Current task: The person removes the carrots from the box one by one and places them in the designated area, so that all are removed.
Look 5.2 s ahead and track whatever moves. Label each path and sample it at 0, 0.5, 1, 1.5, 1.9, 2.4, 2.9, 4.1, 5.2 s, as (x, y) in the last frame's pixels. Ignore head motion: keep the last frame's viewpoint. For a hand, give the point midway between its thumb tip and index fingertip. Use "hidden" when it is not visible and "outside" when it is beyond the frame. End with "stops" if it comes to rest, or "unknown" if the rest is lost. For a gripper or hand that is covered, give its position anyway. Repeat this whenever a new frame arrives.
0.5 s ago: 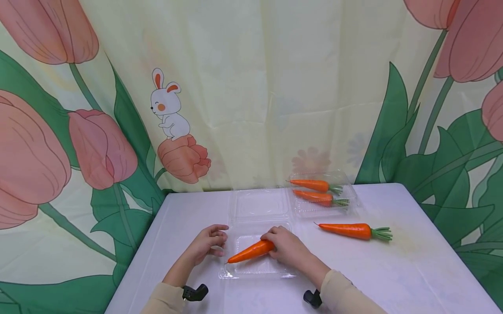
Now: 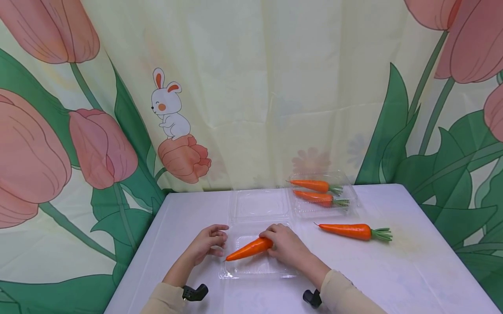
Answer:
orange carrot with green stem: (253, 249) (253, 245) (254, 242) (256, 237) (260, 233) (268, 232) (278, 231) (305, 232) (332, 238)
right hand: (266, 246) (265, 244) (267, 241) (270, 237) (274, 233) (282, 232) (290, 232) (318, 235) (346, 242)

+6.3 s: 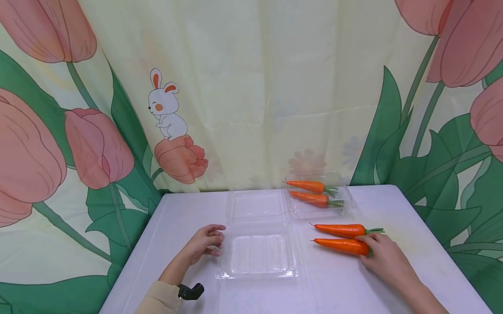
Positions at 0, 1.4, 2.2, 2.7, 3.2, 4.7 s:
clear plastic clamshell box: (256, 233) (248, 234) (230, 236) (223, 237) (223, 237) (206, 234)
clear plastic clamshell box: (317, 197) (317, 197) (317, 197) (317, 197) (318, 197) (291, 200)
orange carrot with green stem: (310, 186) (310, 186) (310, 186) (310, 186) (310, 186) (285, 189)
orange carrot with green stem: (314, 199) (314, 199) (314, 199) (314, 199) (313, 198) (287, 202)
left hand: (226, 234) (217, 235) (197, 238) (189, 237) (245, 251) (239, 263)
right hand: (364, 252) (357, 250) (356, 225) (362, 205) (361, 204) (327, 209)

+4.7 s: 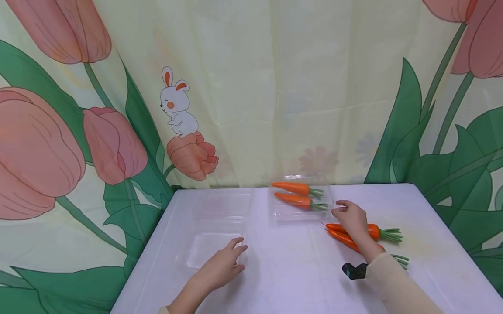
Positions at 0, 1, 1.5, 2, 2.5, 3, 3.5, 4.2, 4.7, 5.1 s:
clear plastic clamshell box: (215, 230) (201, 227) stops
clear plastic clamshell box: (301, 198) (287, 208) (284, 218) (286, 226) (286, 229) stops
orange carrot with green stem: (296, 188) (285, 197) (281, 207) (281, 215) (281, 217) stops
orange carrot with green stem: (297, 201) (284, 209) (283, 221) (284, 230) (283, 233) stops
left hand: (248, 260) (226, 253) (234, 249) (252, 251) (252, 253) (253, 253) (252, 255) (254, 256) stops
right hand: (339, 209) (325, 224) (326, 237) (330, 242) (330, 246) (329, 246) (329, 249) stops

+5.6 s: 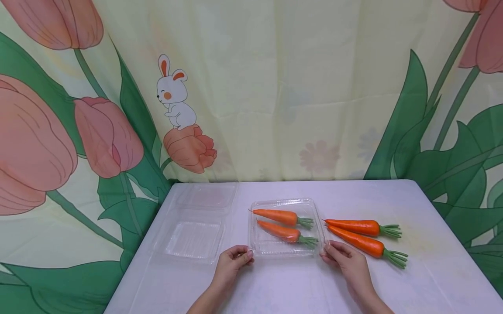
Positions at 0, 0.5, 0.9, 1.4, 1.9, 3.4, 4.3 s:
orange carrot with green stem: (284, 232) (283, 235) (282, 245) stops
right hand: (331, 246) (329, 248) (332, 245) (332, 244) (332, 238) (333, 198) (323, 191)

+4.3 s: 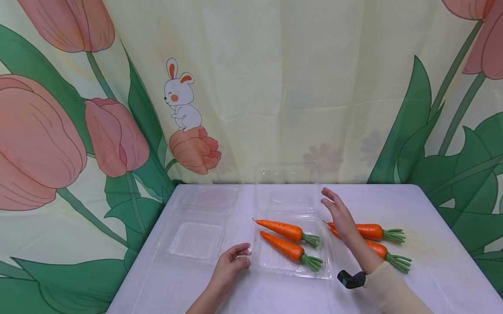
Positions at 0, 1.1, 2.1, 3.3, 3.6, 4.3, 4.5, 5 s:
right hand: (327, 193) (321, 199) (317, 204) (297, 231) (297, 237) stops

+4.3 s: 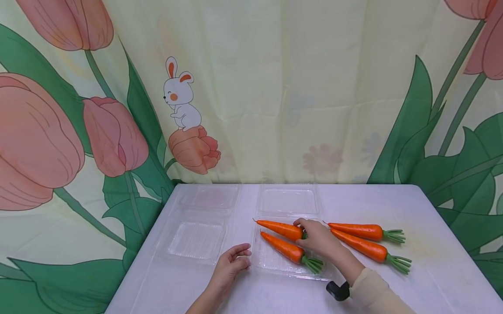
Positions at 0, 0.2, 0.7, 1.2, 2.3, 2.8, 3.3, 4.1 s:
orange carrot with green stem: (285, 230) (285, 230) (285, 229) (284, 224) (292, 221) (295, 220) (304, 225) (328, 234)
right hand: (296, 237) (297, 237) (296, 237) (297, 232) (306, 230) (310, 229) (320, 233) (343, 242)

